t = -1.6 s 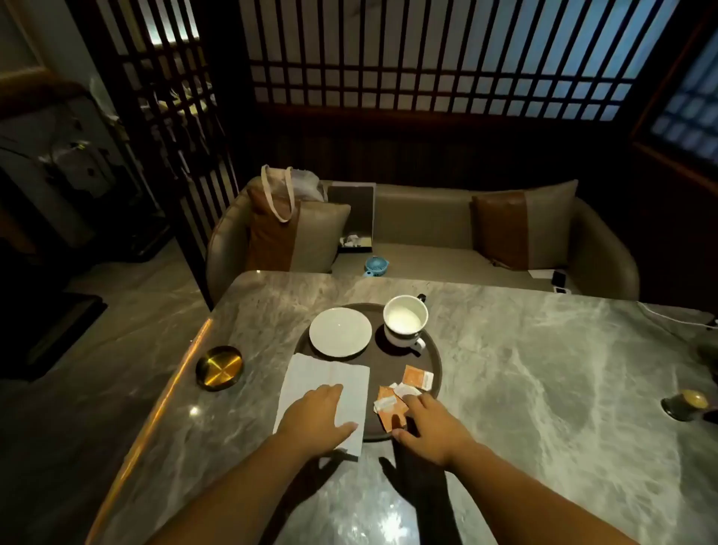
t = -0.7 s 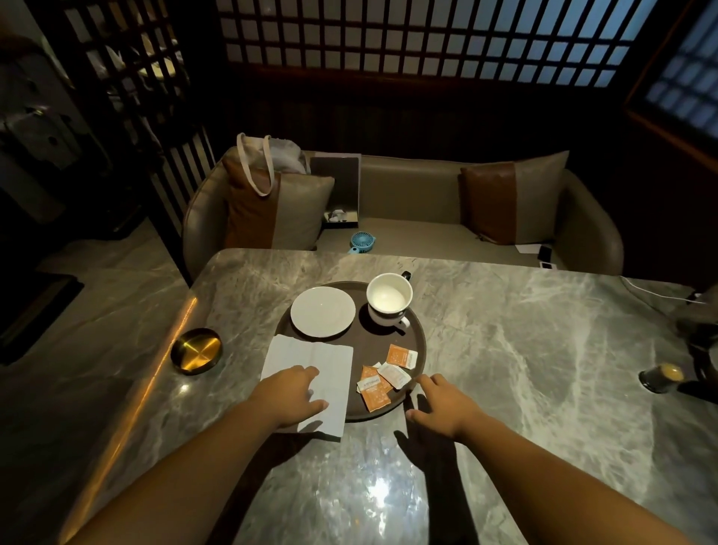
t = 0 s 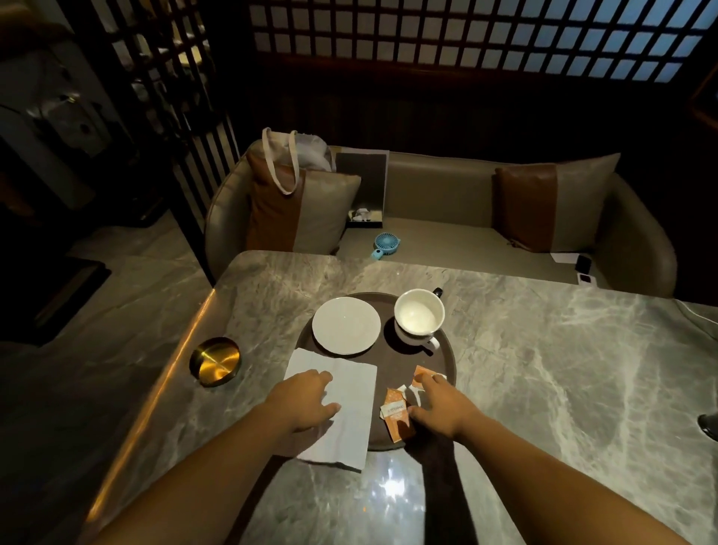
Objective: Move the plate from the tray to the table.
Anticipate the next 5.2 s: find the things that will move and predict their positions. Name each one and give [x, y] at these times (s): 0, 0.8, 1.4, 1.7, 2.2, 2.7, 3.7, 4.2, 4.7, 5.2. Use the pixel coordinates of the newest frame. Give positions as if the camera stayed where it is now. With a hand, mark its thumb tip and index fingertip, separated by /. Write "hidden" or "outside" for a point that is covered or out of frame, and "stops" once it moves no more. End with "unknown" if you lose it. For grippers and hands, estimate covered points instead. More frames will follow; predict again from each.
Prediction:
white saucer: [346, 326] [346, 323] [349, 326] [354, 334] [354, 350] [353, 369] [429, 394] [487, 391] [511, 352] [508, 348]
left hand: [339, 403]/[329, 374] [321, 339]/[306, 337] [323, 347]/[317, 346] [327, 351]/[321, 347] [321, 354]/[322, 353] [329, 357]/[336, 348] [401, 379]/[407, 372] [456, 374]/[462, 371] [482, 345]/[481, 347] [478, 343]/[475, 342]
right hand: [408, 407]/[416, 376] [366, 338]/[372, 346] [368, 344]/[369, 348] [371, 349]/[371, 353] [374, 360]/[368, 364] [383, 372]/[375, 382] [460, 390]/[445, 382] [520, 390]/[500, 381] [536, 358]/[530, 354] [528, 355]/[538, 362]

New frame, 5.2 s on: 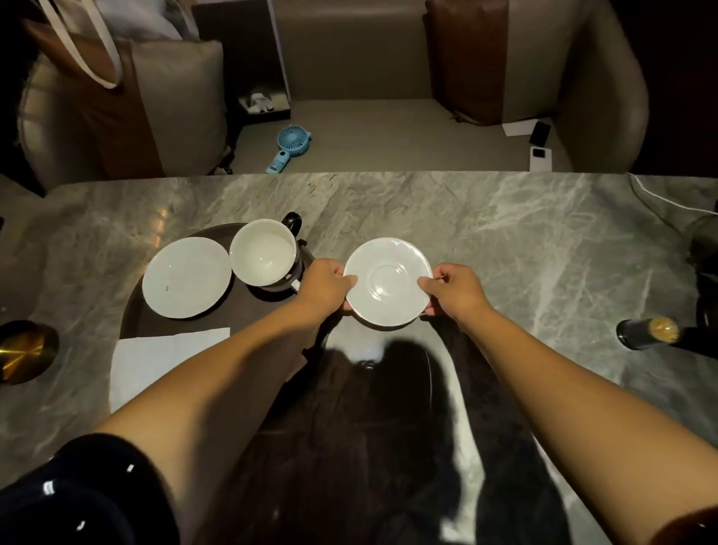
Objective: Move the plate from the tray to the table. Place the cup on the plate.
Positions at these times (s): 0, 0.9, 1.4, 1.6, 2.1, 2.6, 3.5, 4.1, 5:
left hand: [353, 278]/[341, 282] [360, 282]/[346, 292] [359, 281]/[347, 294] [356, 280]/[346, 292] [347, 318]/[332, 310] [364, 365]/[351, 330] [262, 388]/[266, 357] [125, 382]/[133, 353] [136, 311]/[140, 303]
right hand: [421, 282]/[430, 290] [421, 287]/[434, 296] [420, 285]/[431, 290] [421, 280]/[433, 290] [417, 311]/[440, 313] [394, 360]/[415, 328] [292, 387]/[316, 352] [165, 372]/[194, 334] [190, 308]/[213, 281]

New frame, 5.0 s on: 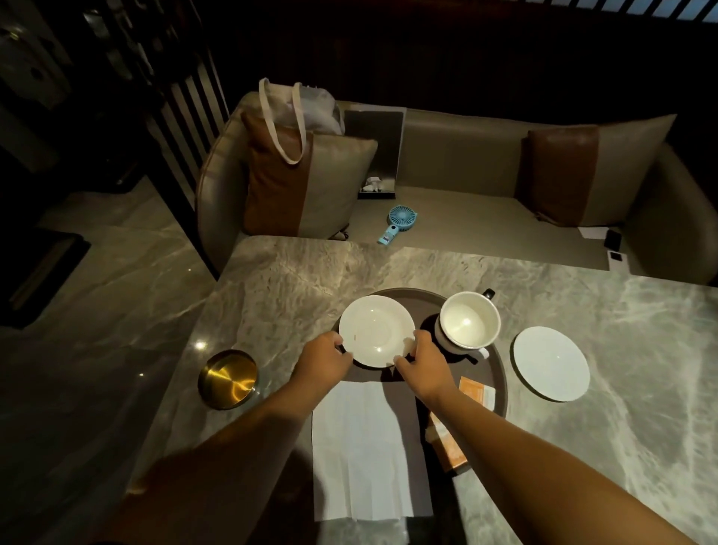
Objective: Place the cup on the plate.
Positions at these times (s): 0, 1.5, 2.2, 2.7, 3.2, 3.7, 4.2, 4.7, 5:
white saucer with a small mark: [377, 330] [376, 332] [398, 370] [441, 389] [531, 409] [620, 429] [611, 445] [574, 451] [572, 455]
left hand: [348, 356]/[346, 349] [350, 339]/[348, 335] [364, 335]/[375, 339] [398, 352]/[413, 348] [489, 389]/[502, 386] [587, 419]/[589, 409] [578, 435]/[583, 428] [541, 448]/[542, 433] [539, 457]/[544, 440]
right hand: [397, 359]/[410, 337] [398, 349]/[396, 348] [436, 361]/[443, 379] [490, 385]/[476, 376] [592, 411]/[577, 403] [687, 431]/[669, 422] [666, 452]/[658, 445] [620, 458]/[615, 457] [616, 465]/[612, 461]

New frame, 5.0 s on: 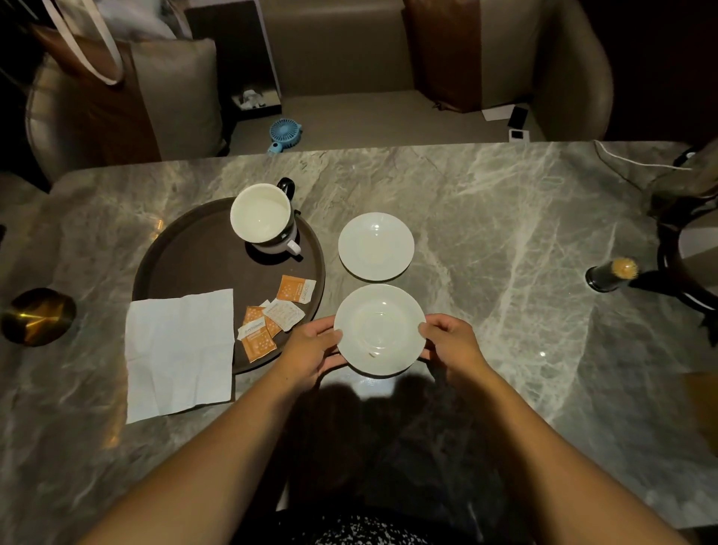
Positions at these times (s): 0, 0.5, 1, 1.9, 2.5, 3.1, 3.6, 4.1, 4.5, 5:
left hand: [340, 335]/[347, 319] [340, 330]/[344, 318] [340, 323]/[342, 327] [339, 330]/[339, 328] [346, 331]/[330, 308] [311, 310]/[306, 290] [251, 279]/[248, 257] [243, 233]/[212, 221] [246, 234]/[240, 222] [234, 226]/[230, 204]
right hand: [420, 330]/[412, 326] [422, 325]/[416, 327] [423, 323]/[424, 337] [422, 329]/[423, 335] [410, 334]/[420, 308] [374, 304]/[383, 273] [299, 271]/[313, 246] [279, 194]/[302, 185] [278, 195]/[293, 181] [281, 195]/[282, 190]

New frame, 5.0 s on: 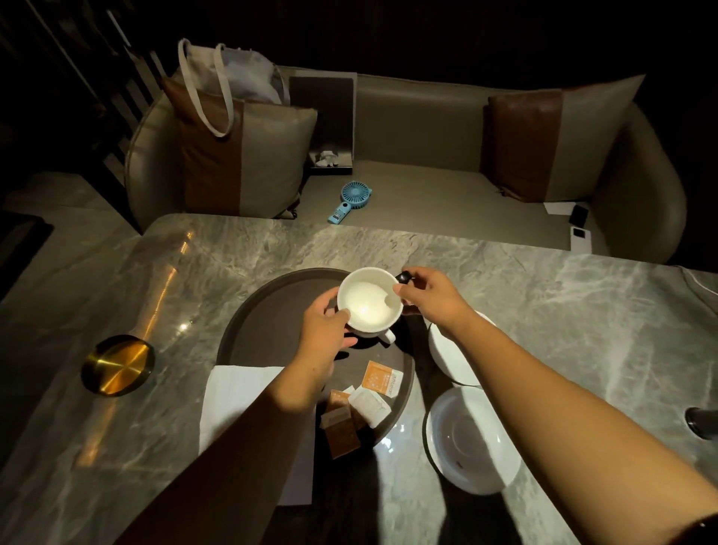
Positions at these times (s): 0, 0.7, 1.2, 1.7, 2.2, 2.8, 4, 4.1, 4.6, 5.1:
black cup with white interior: [370, 300] [439, 332] [471, 358] [485, 330] [476, 332] stops
left hand: [345, 311]/[343, 287] [414, 331]/[423, 305] [453, 357]/[456, 334] [462, 326]/[463, 314] [453, 328]/[456, 319] [451, 332]/[457, 320] [461, 345]/[449, 326] [465, 352]/[452, 324] [476, 394]/[463, 348] [465, 407]/[451, 363]
right hand: [394, 287]/[394, 281] [475, 335]/[465, 330] [511, 365]/[496, 363] [510, 335]/[509, 329] [498, 336]/[499, 329] [497, 339]/[493, 331] [501, 344]/[507, 340] [504, 351]/[508, 347] [489, 388]/[505, 365] [494, 423]/[507, 387]

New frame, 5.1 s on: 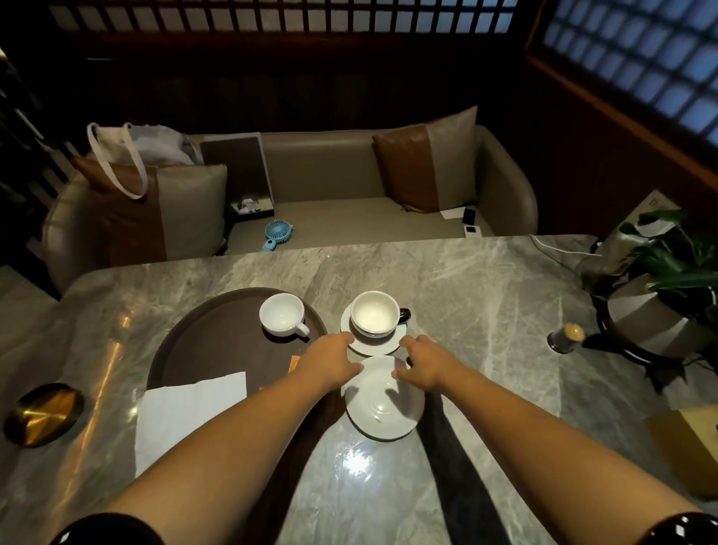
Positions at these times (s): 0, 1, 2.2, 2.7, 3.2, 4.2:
small white cup: [282, 315] [282, 315] [284, 315] [290, 326] [288, 361] [393, 452]
left hand: [362, 363]/[350, 335] [277, 349]/[270, 334] [264, 314]/[270, 310] [272, 328]/[276, 322] [266, 365]/[280, 349] [376, 455]/[379, 441]
right hand: [391, 372]/[401, 345] [313, 338]/[330, 330] [293, 326]/[294, 333] [308, 332]/[305, 338] [313, 347]/[309, 356] [417, 452]/[409, 438]

